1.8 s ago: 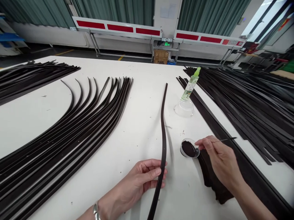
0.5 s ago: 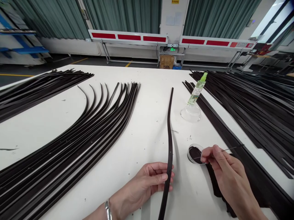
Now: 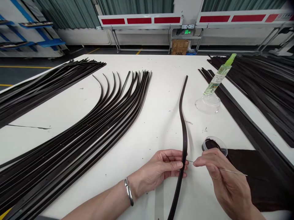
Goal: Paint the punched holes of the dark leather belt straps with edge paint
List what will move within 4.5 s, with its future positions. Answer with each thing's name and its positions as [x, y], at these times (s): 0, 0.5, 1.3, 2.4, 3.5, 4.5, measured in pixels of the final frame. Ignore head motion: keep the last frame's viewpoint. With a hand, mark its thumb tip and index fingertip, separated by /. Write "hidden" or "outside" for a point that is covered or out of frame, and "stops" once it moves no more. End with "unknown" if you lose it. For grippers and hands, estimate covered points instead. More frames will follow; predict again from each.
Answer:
thin metal paint applicator: [225, 170] [221, 170] [218, 173] [230, 144] [220, 166] [209, 171]
right hand: [209, 167]/[198, 166] [204, 167]/[194, 168] [201, 168]/[193, 170] [222, 144]/[219, 150] [203, 165]/[194, 165] [194, 155]/[191, 153]

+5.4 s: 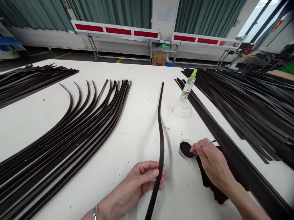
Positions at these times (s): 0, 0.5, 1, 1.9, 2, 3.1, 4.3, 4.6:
thin metal paint applicator: [204, 146] [198, 147] [196, 154] [191, 173] [189, 174] [184, 176] [200, 147] [200, 147]

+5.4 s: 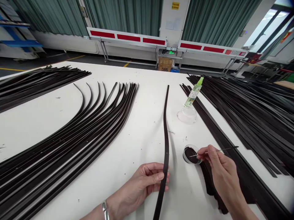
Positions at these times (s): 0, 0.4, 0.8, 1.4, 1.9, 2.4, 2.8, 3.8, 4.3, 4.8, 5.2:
thin metal paint applicator: [214, 152] [204, 153] [218, 152] [199, 178] [197, 180] [195, 186] [193, 184] [219, 150] [204, 152] [221, 151] [206, 170]
right hand: [207, 149]/[198, 154] [196, 152]/[193, 158] [207, 151]/[200, 154] [188, 176]/[177, 178] [183, 178]/[174, 179] [180, 181]/[172, 184] [181, 182]/[172, 182] [204, 147]/[198, 144] [197, 153]/[195, 159] [210, 150]/[201, 155] [195, 169]/[184, 175]

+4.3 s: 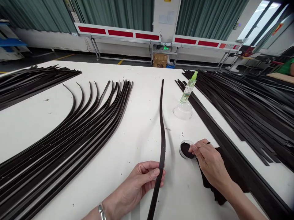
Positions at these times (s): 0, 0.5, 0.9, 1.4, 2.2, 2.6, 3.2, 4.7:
thin metal paint applicator: [200, 147] [216, 146] [201, 166] [191, 178] [188, 180] [184, 175] [211, 144] [201, 155]
right hand: [193, 149]/[191, 155] [206, 146]/[197, 151] [190, 166]/[180, 173] [178, 177]/[169, 180] [176, 179]/[167, 181] [168, 164]/[167, 163] [199, 141]/[192, 137] [196, 156]/[186, 163]

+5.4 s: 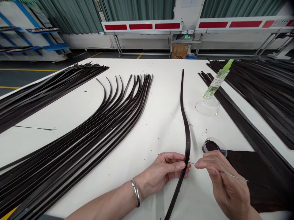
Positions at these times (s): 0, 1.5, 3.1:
thin metal paint applicator: [227, 174] [217, 163] [239, 157]
left hand: [186, 164]/[186, 160] [186, 167]/[192, 164] [185, 163]/[187, 159]
right hand: [209, 170]/[200, 171] [193, 146]/[194, 148] [227, 155]/[212, 162]

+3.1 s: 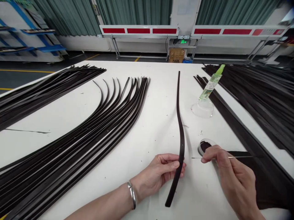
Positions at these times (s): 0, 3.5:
dark leather belt strap: [181, 127] [125, 146]
left hand: [180, 164]/[182, 161] outside
right hand: [218, 155]/[205, 162] [143, 114]/[147, 113]

